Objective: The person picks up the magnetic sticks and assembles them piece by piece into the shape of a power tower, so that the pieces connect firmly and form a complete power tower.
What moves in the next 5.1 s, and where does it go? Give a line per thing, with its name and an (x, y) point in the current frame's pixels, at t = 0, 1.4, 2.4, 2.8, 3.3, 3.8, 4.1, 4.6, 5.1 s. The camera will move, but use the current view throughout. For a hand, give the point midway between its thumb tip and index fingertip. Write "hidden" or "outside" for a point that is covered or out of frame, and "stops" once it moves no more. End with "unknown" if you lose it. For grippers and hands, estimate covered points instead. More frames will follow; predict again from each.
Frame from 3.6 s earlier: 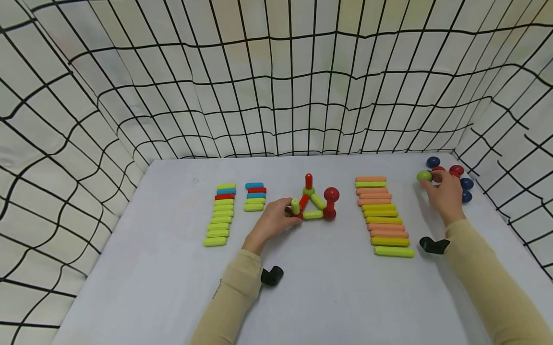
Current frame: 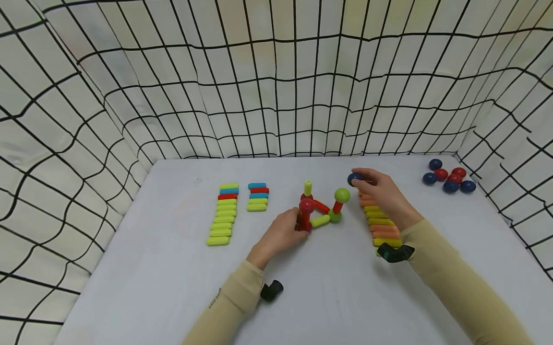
green magnetic ball: (342, 196) (337, 207) (330, 205) (324, 213) (323, 213) (324, 212) (324, 212) (326, 214) (342, 188)
dark blue magnetic ball: (354, 179) (326, 174) (328, 173) (331, 178) (332, 178) (333, 180) (333, 182) (334, 182) (311, 169)
long lime-green magnetic stick: (394, 252) (394, 252) (393, 257) (371, 240) (334, 206) (329, 197) (328, 198) (330, 199) (323, 188)
left hand: (297, 227) (286, 209) (315, 221) (312, 224) (308, 226) (308, 226) (301, 225) (280, 203) (288, 213)
right hand: (342, 174) (354, 200) (378, 262) (354, 236) (324, 199) (317, 199) (317, 204) (315, 229) (327, 211)

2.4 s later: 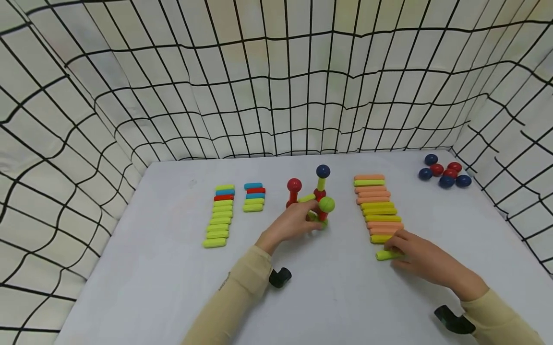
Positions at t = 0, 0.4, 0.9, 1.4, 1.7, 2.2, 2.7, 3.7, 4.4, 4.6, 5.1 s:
green magnetic ball: (327, 204) (320, 211) (320, 212) (321, 211) (321, 211) (323, 212) (338, 186) (334, 170) (325, 172) (317, 174) (313, 175)
dark blue magnetic ball: (323, 172) (327, 177) (327, 177) (329, 178) (329, 180) (330, 181) (307, 168) (299, 175) (299, 191) (294, 196) (290, 198)
long lime-green magnetic stick: (390, 254) (368, 238) (330, 205) (325, 196) (325, 197) (326, 198) (319, 187) (315, 183) (314, 193) (307, 196) (304, 197)
long yellow magnetic stick: (383, 239) (383, 239) (383, 239) (383, 239) (383, 239) (383, 239) (383, 239) (383, 239) (380, 241) (365, 225) (331, 195)
left hand: (312, 220) (309, 223) (305, 226) (305, 226) (298, 224) (277, 203) (284, 212) (285, 190) (291, 208) (287, 212) (285, 212)
right hand: (375, 259) (351, 234) (320, 197) (313, 198) (313, 203) (312, 228) (324, 209) (381, 238) (371, 243) (358, 228) (324, 196)

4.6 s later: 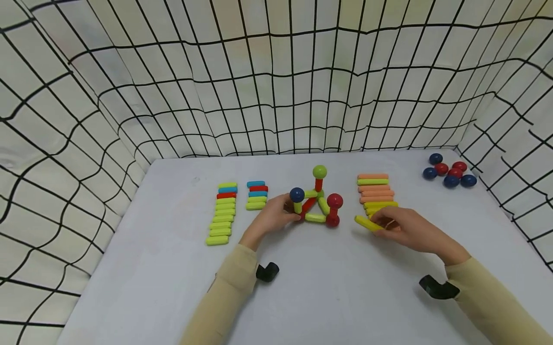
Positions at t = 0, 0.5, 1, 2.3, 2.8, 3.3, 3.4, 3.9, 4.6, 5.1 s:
green magnetic ball: (320, 172) (317, 173) (315, 173) (294, 187) (297, 192) stops
dark blue magnetic ball: (296, 195) (293, 196) (293, 196) (321, 212) (329, 214) stops
long lime-green magnetic stick: (309, 195) (307, 195) (306, 196) (305, 209) (311, 212) stops
long yellow magnetic stick: (370, 224) (335, 194) (322, 189) (311, 193) stops
long orange magnetic stick: (398, 232) (398, 232) (398, 232) (398, 232) (398, 232) (385, 232) (385, 232) (388, 238) (338, 207) (328, 199)
right hand: (361, 227) (327, 194) (317, 197) (343, 216) (384, 239) (380, 234) (379, 234) (373, 238) (326, 208) (320, 206)

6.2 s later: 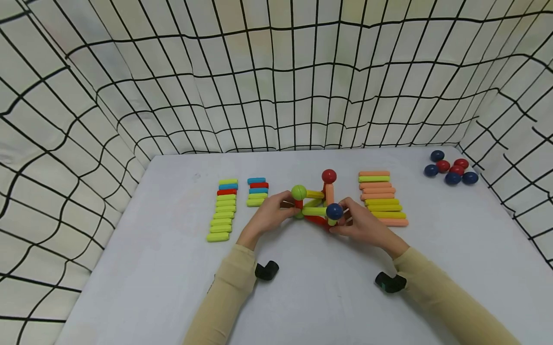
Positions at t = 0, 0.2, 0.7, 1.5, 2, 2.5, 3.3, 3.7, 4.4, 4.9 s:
magnetic stick-and-ball tower: (318, 204) (319, 197) (323, 199) (323, 200) (323, 199) (322, 199) (322, 193) stops
green magnetic ball: (299, 193) (303, 196) (313, 203) (312, 203) (313, 202) (313, 203) (304, 186) (309, 168) stops
dark blue magnetic ball: (334, 211) (341, 195) (346, 190) (346, 189) (346, 190) (346, 189) (342, 200) (306, 198) stops
long lime-green magnetic stick: (314, 211) (322, 204) (329, 205) (329, 204) (329, 205) (329, 204) (322, 203) hidden hidden hidden
long yellow magnetic stick: (314, 195) (310, 192) hidden hidden hidden hidden (318, 189) (321, 184) stops
short lime-green magnetic stick: (255, 202) (255, 202) (255, 202) (283, 206) (305, 188) (309, 187) (317, 177) (324, 176) stops
short lime-green magnetic stick: (257, 196) (257, 196) (257, 196) (257, 196) (257, 196) (257, 196) (257, 196) (259, 197) (262, 199) (281, 195)
left hand: (289, 208) (291, 211) (255, 197) (273, 206) (290, 185) (294, 185) (292, 185) (276, 177) (250, 197) (270, 192)
right hand: (324, 218) (328, 209) (329, 204) (328, 203) (329, 203) (328, 203) (327, 213) (327, 208) (327, 199) (326, 200)

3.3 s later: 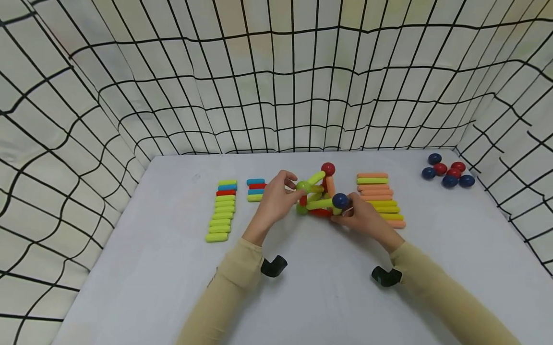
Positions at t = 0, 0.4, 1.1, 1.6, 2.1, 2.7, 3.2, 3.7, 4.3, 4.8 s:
green magnetic ball: (303, 187) (308, 169) (308, 170) (309, 170) (307, 170) (307, 171) (330, 171) (335, 180) stops
dark blue magnetic ball: (340, 201) (305, 199) (304, 199) (303, 199) (301, 199) (301, 200) (297, 180) (300, 175) stops
long lime-green magnetic stick: (321, 204) hidden hidden hidden hidden hidden (313, 186) stops
long orange magnetic stick: (330, 187) (323, 202) (323, 202) (323, 202) (322, 203) (322, 202) (312, 202) (305, 201) stops
short lime-green magnetic stick: (316, 178) (323, 177) (323, 177) (323, 177) (323, 178) (323, 178) (330, 184) (327, 192) stops
short lime-green magnetic stick: (255, 198) (257, 199) (261, 199) (280, 196) (303, 182) (305, 183) (313, 176) (318, 178) stops
left hand: (291, 186) (275, 178) (249, 197) (269, 193) (288, 179) (291, 186) (284, 178) (259, 183) (209, 233) (214, 243)
right hand: (325, 214) (326, 210) (326, 200) (324, 201) (323, 202) (323, 202) (318, 218) (330, 203) (326, 199) (324, 199)

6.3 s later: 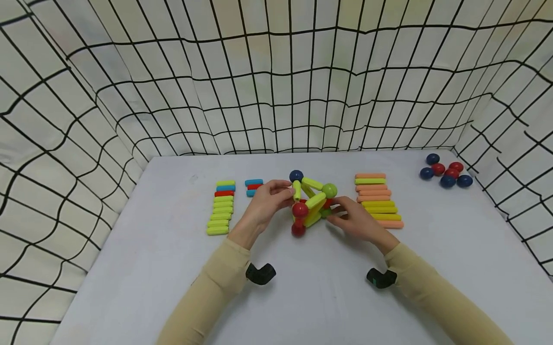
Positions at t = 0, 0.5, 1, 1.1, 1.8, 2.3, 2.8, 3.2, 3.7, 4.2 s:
dark blue magnetic ball: (296, 176) (296, 176) (302, 170) (307, 168) (316, 168) stops
long yellow magnetic stick: (313, 213) (313, 212) (310, 206) (307, 205) stops
short lime-green magnetic stick: (315, 200) (316, 200) (311, 195) (309, 194) stops
short lime-green magnetic stick: (296, 191) (297, 191) (298, 185) (299, 181) (303, 177) stops
short lime-green magnetic stick: (218, 230) (218, 230) (218, 230) (218, 230) (218, 230) (220, 232) (234, 233) (274, 182) (290, 173) (290, 173)
left hand: (283, 186) (290, 201) (282, 194) (279, 190) (251, 189) (209, 229) (225, 232) (265, 183) (279, 172) (279, 187)

